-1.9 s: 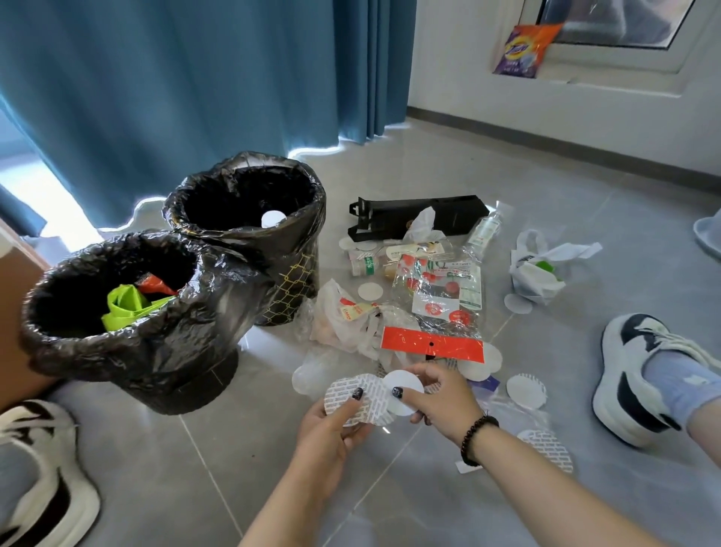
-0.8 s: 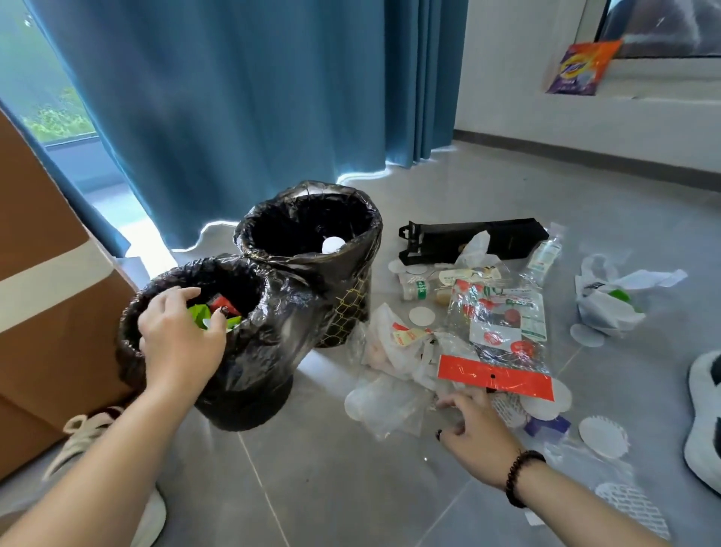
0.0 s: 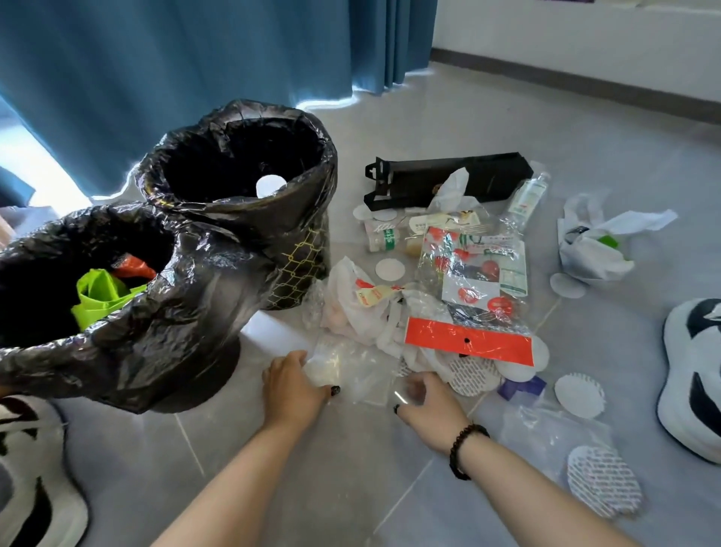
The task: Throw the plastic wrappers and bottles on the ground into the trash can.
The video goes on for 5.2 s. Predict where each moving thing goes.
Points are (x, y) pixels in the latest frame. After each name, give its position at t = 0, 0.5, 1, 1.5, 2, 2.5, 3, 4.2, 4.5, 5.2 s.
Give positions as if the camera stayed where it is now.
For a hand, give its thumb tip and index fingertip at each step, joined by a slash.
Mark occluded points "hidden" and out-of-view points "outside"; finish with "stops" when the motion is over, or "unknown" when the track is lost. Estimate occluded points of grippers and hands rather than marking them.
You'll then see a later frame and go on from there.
round white seal liner: (321, 373) (343, 404) (320, 390) (85, 224) hidden hidden hidden hidden hidden hidden
small clear plastic bag: (358, 370) (369, 381) (384, 378) (387, 369) (383, 363) (403, 382) (388, 402) (339, 379) (345, 367) (304, 331)
clear zip bag: hidden hidden hidden hidden hidden (423, 439) (423, 473) (384, 469) stops
left hand: (337, 386)/(303, 353) (361, 395)/(351, 390) (340, 390)/(327, 372) (96, 219)/(85, 213) (225, 284)/(225, 286) (365, 392)/(360, 389) (370, 412)/(363, 397) (333, 362)/(323, 355) (334, 355)/(331, 362) (305, 324)/(308, 335)
right hand: (397, 405)/(403, 383) (401, 383)/(409, 389) (407, 386)/(403, 375) (407, 374)/(405, 358) (400, 366)/(394, 342) (426, 361)/(420, 354) (425, 377)/(417, 360) (372, 387)/(380, 349) (376, 382)/(372, 371) (372, 388)/(346, 360)

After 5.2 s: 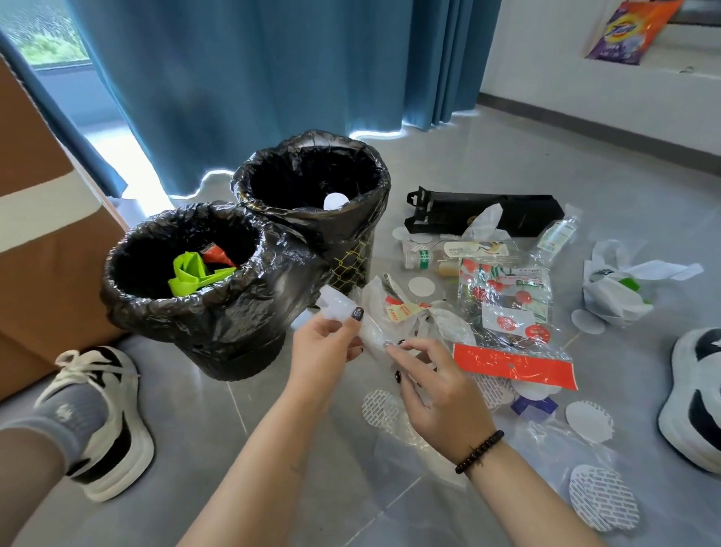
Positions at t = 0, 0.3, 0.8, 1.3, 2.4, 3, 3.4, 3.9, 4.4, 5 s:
small clear plastic bag: (355, 319) (220, 209) (230, 263) stops
clear zip bag: (415, 449) (415, 449) (415, 449) (410, 432) (405, 419) (389, 414) (405, 341) (410, 326) (395, 311) (412, 324)
round printed seal liner: (381, 408) (381, 408) (381, 408) (381, 408) (348, 303) hidden hidden hidden hidden hidden
left hand: (357, 313)/(358, 323) (230, 206)/(217, 208) (234, 229)/(188, 209) (365, 376)/(375, 358) (332, 301)/(328, 297) (198, 257)/(187, 253) (377, 304)/(367, 298) (395, 319)/(395, 325) (382, 302)/(377, 305) (380, 312)/(382, 306)
right hand: (405, 373)/(387, 346) (402, 384)/(384, 359) (399, 412)/(385, 393) (411, 445)/(423, 410) (407, 412)/(420, 396) (391, 407)/(401, 398) (402, 346)/(410, 335) (425, 322)/(434, 309) (413, 325)/(419, 318) (439, 330)/(440, 314)

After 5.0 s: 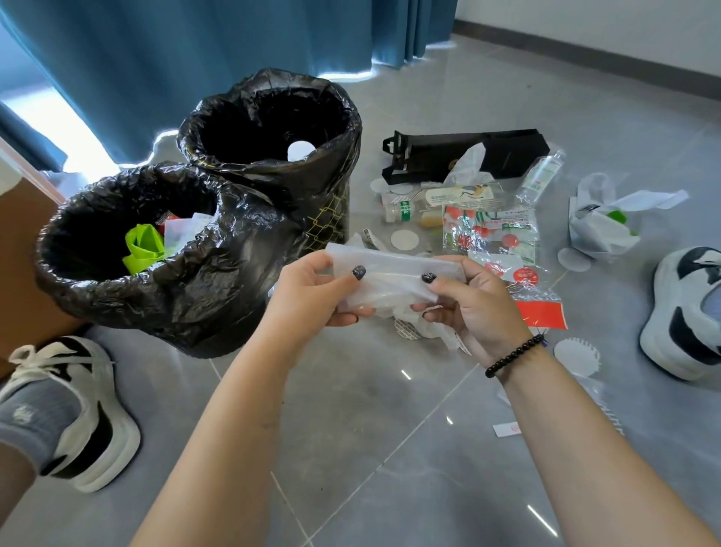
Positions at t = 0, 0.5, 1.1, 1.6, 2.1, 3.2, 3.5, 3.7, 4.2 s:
clear zip bag: (394, 280) (389, 279) (96, 193) (194, 231) (181, 243) (181, 243) hidden hidden hidden
clear wrapper with red header and tulip print: (496, 257) (496, 257) (496, 257) (496, 257) (497, 265) (416, 227) (442, 186) (432, 237) (391, 206)
left hand: (359, 270)/(360, 264) (356, 279)/(347, 274) (43, 170)/(27, 157) (188, 231)/(197, 253) (327, 246)/(321, 204) (352, 251)/(338, 209) (329, 136)/(361, 166) (308, 195)/(349, 186) (275, 210)/(320, 176)
right hand: (425, 284)/(424, 266) (426, 298)/(417, 286) (400, 309)/(390, 287) (397, 329)/(386, 308) (514, 294)/(541, 319) (482, 220)/(461, 235) (548, 190)/(533, 204) (521, 237)/(478, 228) (504, 200)/(460, 181)

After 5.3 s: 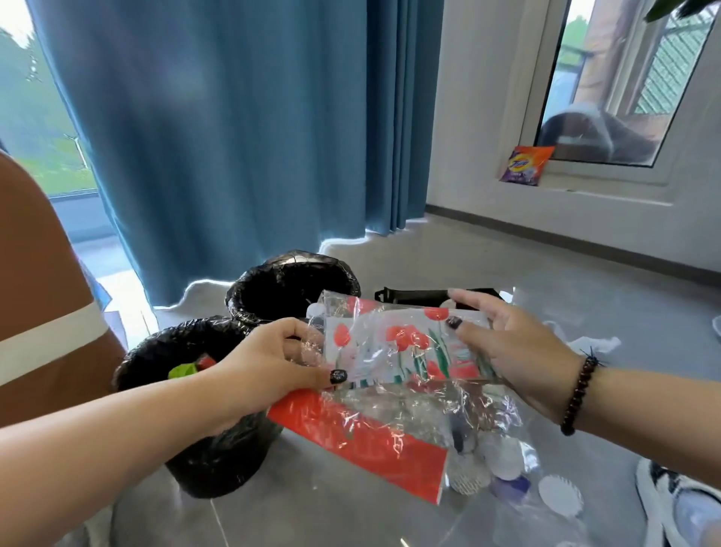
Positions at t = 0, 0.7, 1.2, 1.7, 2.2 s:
clear wrapper with red header and tulip print: (389, 381) (398, 368) (400, 350) (398, 345) (402, 355)
left hand: (347, 387)/(327, 351) (319, 368)/(326, 367) (316, 348)/(341, 335) (329, 336)/(333, 302) (347, 355)/(355, 333)
right hand: (444, 331)/(436, 299) (443, 356)/(438, 362) (450, 344)/(436, 329) (490, 324)/(433, 303) (463, 369)/(438, 344)

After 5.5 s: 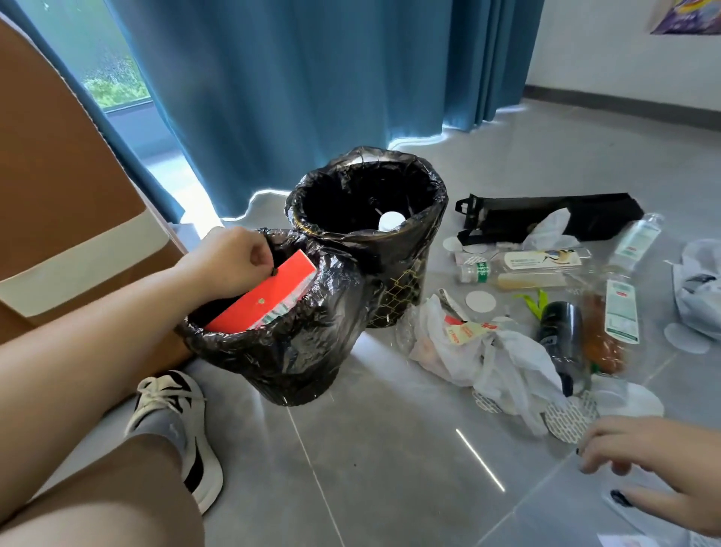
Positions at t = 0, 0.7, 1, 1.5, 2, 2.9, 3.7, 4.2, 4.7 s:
white plastic shopping bag with label: (479, 358) (479, 358) (484, 346) (499, 422) stops
dark bottle with black cap: (562, 342) (562, 342) (570, 340) (568, 337) (558, 271) (494, 280) (497, 280) hidden hidden
clear bottle with brown tea residue: (612, 327) (612, 327) (612, 327) (612, 327) (612, 327) (612, 327) (617, 315) outside (628, 183)
gold-patterned trash can with black liner: (372, 228) (372, 228) (372, 228) (372, 228) (375, 224) (465, 231) (465, 228) (463, 225) (447, 232)
left hand: (266, 267)/(267, 271) (504, 377)/(515, 332) (513, 386)/(552, 338) (449, 284)/(471, 246) (399, 278)/(431, 242) (456, 315)/(480, 308) (451, 322)/(484, 304) (430, 342)/(477, 310) (434, 346)/(475, 320)
right hand: (619, 526)/(598, 507) (641, 473)/(606, 456) (611, 412)/(567, 366) (587, 391)/(567, 365) (577, 227)/(594, 220) (507, 272)/(498, 256) (601, 358)/(619, 366) outside (671, 189)/(676, 210)

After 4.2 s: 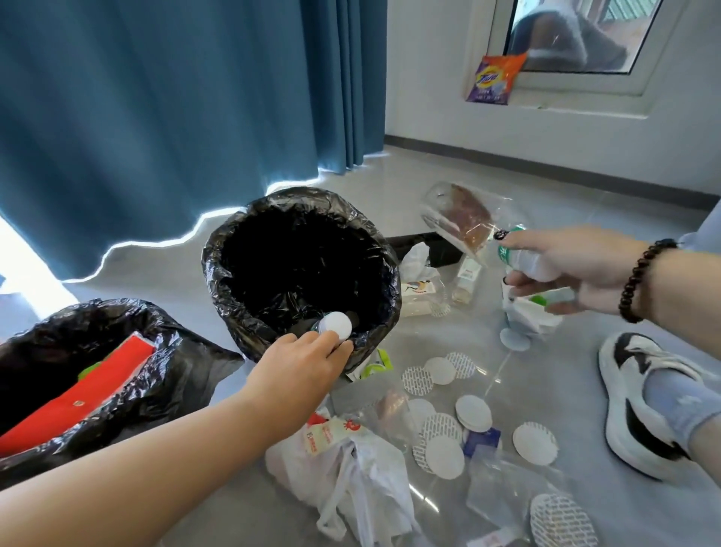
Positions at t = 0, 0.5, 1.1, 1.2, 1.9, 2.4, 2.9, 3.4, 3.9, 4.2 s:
clear bottle with brown tea residue: (482, 229) (399, 239) (343, 304) (350, 302) (294, 262) stops
clear bottle with white label and green neck: hidden hidden hidden hidden (393, 299) (400, 326) (421, 301) (317, 316) (364, 357) (372, 325)
gold-patterned trash can with black liner: (302, 276) (285, 286) (349, 299) (344, 291) (287, 273) (280, 273) (240, 285) (240, 285) (240, 285) (251, 276)
left hand: (289, 396)/(332, 354) (294, 400)/(331, 364) (345, 407)/(355, 411) (341, 391)/(353, 399) (292, 305)/(312, 293) (292, 305)/(313, 278) (402, 332)/(343, 287) (321, 395)/(288, 320) (254, 296)/(239, 320) (238, 288)/(250, 311)
right hand: (492, 244)/(499, 259) (435, 240)/(445, 255) (367, 306)/(387, 308) (381, 296)/(389, 284) (407, 324)/(410, 278) (419, 357)/(437, 323) (399, 356)/(425, 353) (376, 204)/(407, 188) (423, 269)/(449, 297) (464, 244)/(467, 268)

